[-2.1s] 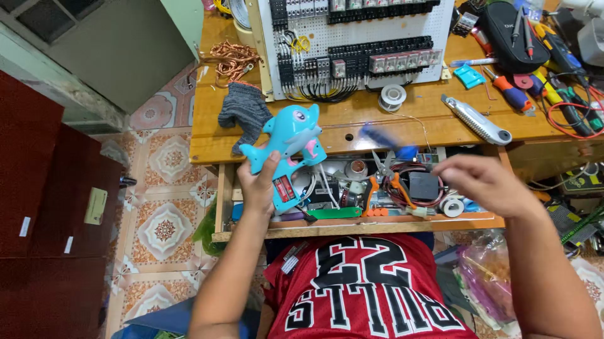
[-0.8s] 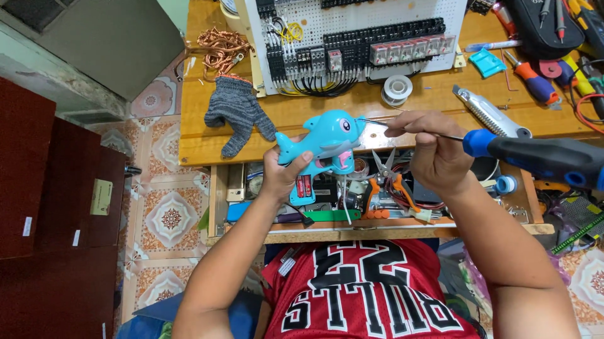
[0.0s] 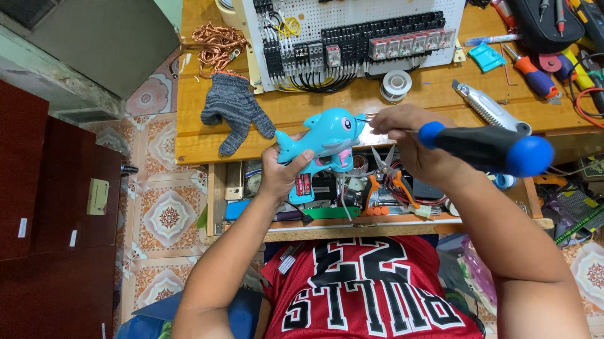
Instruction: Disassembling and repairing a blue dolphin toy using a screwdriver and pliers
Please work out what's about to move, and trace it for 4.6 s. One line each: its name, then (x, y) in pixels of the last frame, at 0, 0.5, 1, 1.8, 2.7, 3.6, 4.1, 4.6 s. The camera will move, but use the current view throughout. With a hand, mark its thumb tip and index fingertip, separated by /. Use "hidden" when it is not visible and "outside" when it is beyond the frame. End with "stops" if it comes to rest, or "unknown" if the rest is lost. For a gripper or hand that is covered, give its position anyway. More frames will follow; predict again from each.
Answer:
long blue and black screwdriver: (434, 136) (411, 128) (414, 121) (404, 121) (403, 110) (394, 121) (378, 123) (378, 123)
left hand: (316, 151)/(309, 131) (315, 149)/(308, 131) (313, 148)/(305, 131) (311, 148)/(304, 131) (311, 147)/(304, 132) (322, 156)/(316, 140) (306, 147)/(305, 134) (300, 144)/(303, 133)
right hand: (387, 128)/(379, 130) (363, 119)/(361, 119) (362, 123)/(362, 124) (360, 116)/(356, 120) (359, 112)/(362, 114) (419, 128)/(426, 127) (512, 86)/(518, 82) (515, 78)/(518, 80)

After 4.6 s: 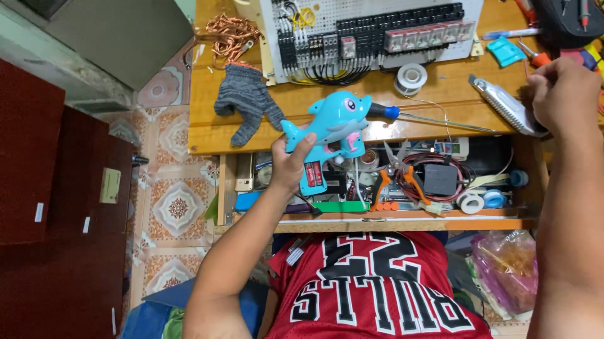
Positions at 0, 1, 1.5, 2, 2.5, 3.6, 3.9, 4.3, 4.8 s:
blue dolphin toy: (330, 129) (309, 116) (312, 118) (307, 155) (313, 159) (323, 123) stops
long blue and black screwdriver: (391, 113) (391, 113) (391, 113) (391, 113) (391, 113) (418, 86) (462, 49) (398, 110) (368, 114)
left hand: (312, 136)/(314, 126) (298, 125)/(296, 111) (315, 132)/(306, 138) (309, 142)/(302, 149) (313, 147)/(309, 154) (311, 133)/(307, 120) (312, 132)/(309, 119) (322, 134)/(310, 118) (323, 133)/(312, 119)
right hand: (533, 75)/(535, 77) (347, 145)/(346, 142) (325, 139)/(325, 139) (289, 141)/(296, 139) (301, 147)/(306, 135) (450, 102)/(456, 100) (463, 82)/(475, 79) (368, 117)/(365, 113) (337, 120)/(339, 118)

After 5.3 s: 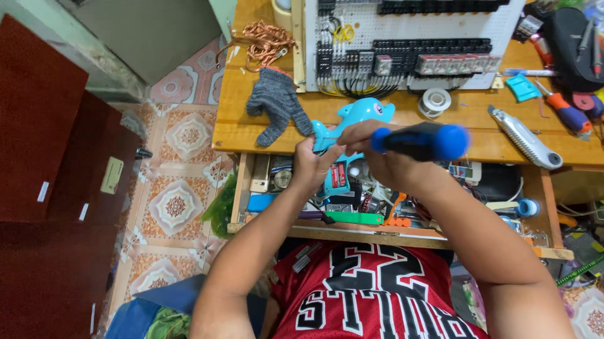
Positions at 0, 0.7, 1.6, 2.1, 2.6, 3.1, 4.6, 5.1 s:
blue dolphin toy: (351, 127) (335, 158) (336, 159) (337, 161) (337, 162) (336, 162) (346, 136) (323, 112)
long blue and black screwdriver: (383, 140) (356, 118) (355, 115) (357, 115) (358, 128) (363, 122) (455, 102) (436, 122)
left hand: (346, 141)/(340, 132) (347, 144)/(335, 148) (345, 145)/(339, 143) (344, 144)/(336, 144) (348, 146)/(341, 145) (347, 142)/(339, 143) (346, 136)/(339, 136) (317, 132)/(316, 113)
right hand: (378, 143)/(350, 146) (331, 126)/(336, 124) (328, 129)/(329, 131) (333, 124)/(333, 131) (329, 136)/(333, 135) (330, 131)/(334, 127) (375, 120)/(377, 116) (458, 148)/(458, 144)

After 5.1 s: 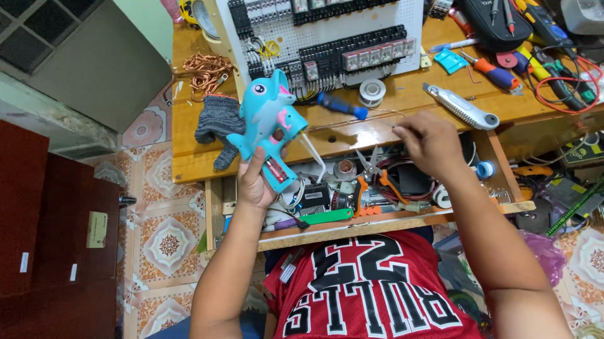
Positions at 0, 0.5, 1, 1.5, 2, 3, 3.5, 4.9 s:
blue dolphin toy: (265, 125) (258, 111) (256, 108) (272, 116) (290, 122) (281, 136) (276, 135) (259, 148)
long blue and black screwdriver: (360, 112) (345, 127) (340, 127) stops
left hand: (263, 145)/(260, 128) (251, 136)/(257, 126) (282, 136)/(271, 122) (272, 137)/(273, 114) (284, 147)/(290, 122) (279, 134)/(277, 124) (273, 136)/(265, 123) (255, 140)/(219, 112)
right hand: (398, 130)/(397, 126) (379, 135)/(382, 131) (379, 125)/(377, 116) (338, 148)/(341, 123) (331, 156)/(330, 124) (338, 150)/(339, 126) (464, 72)/(463, 70) (383, 192)/(381, 163)

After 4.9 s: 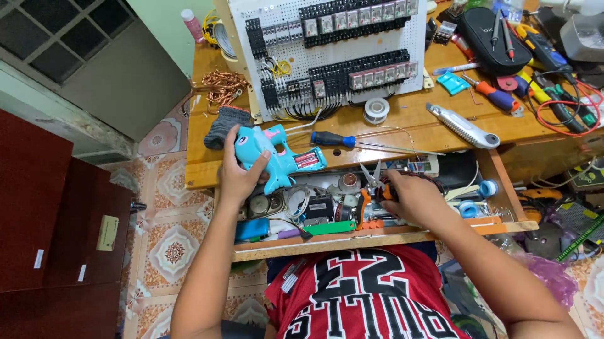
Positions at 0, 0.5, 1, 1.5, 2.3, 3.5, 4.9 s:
blue dolphin toy: (269, 158) (272, 154) (282, 162) stops
orange-handled pliers: (376, 190) (381, 178) (367, 175) (348, 163) (334, 151) (320, 139) (384, 143)
left hand: (265, 150)/(233, 123) (268, 153)/(247, 128) (299, 123)/(299, 114) (301, 129)/(302, 128) (308, 120)/(310, 123) (304, 119)/(307, 121) (304, 131)/(305, 124)
right hand: (387, 205)/(386, 177) (388, 200)/(384, 175) (378, 200)/(359, 178) (361, 183)/(336, 154) (342, 165)/(333, 161) (321, 146)/(323, 150) (377, 160)/(385, 135)

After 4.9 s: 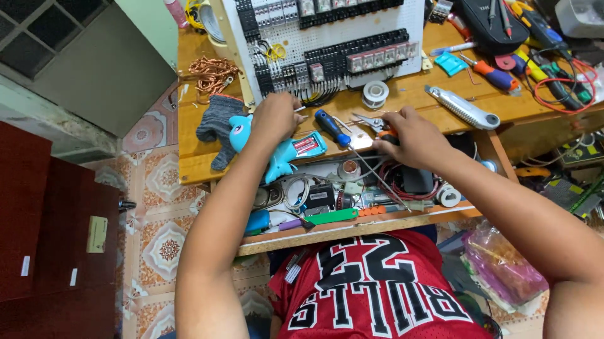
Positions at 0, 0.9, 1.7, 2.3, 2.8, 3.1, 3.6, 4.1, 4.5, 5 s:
blue dolphin toy: (281, 153) (277, 155) (266, 151) (260, 131) (264, 154) (264, 157) (266, 142) (267, 138) (267, 132) (264, 140)
long blue and black screwdriver: (343, 139) (341, 138) (336, 121) stops
small pink bottle with white cap: (176, 13) (176, 13) (176, 13) (176, 13) (176, 13) (176, 13) (172, 13) (168, 13) (151, 17) (170, 129)
left hand: (299, 120)/(299, 112) (282, 103)/(286, 95) (259, 117)/(259, 114) (234, 108)/(214, 88) (164, 81)/(143, 75) (171, 37)/(152, 31) (183, 19)/(160, 13) (178, 9)/(168, 8) (165, 18)/(147, 11) (188, 132)/(163, 123)
right hand: (376, 146)/(383, 120) (361, 165)/(351, 144) (301, 176)/(288, 142) (297, 156)/(287, 123) (296, 173)/(281, 141) (300, 173)/(288, 146) (293, 163)/(289, 136) (295, 162)/(294, 131) (297, 159)/(293, 129) (304, 164)/(289, 126)

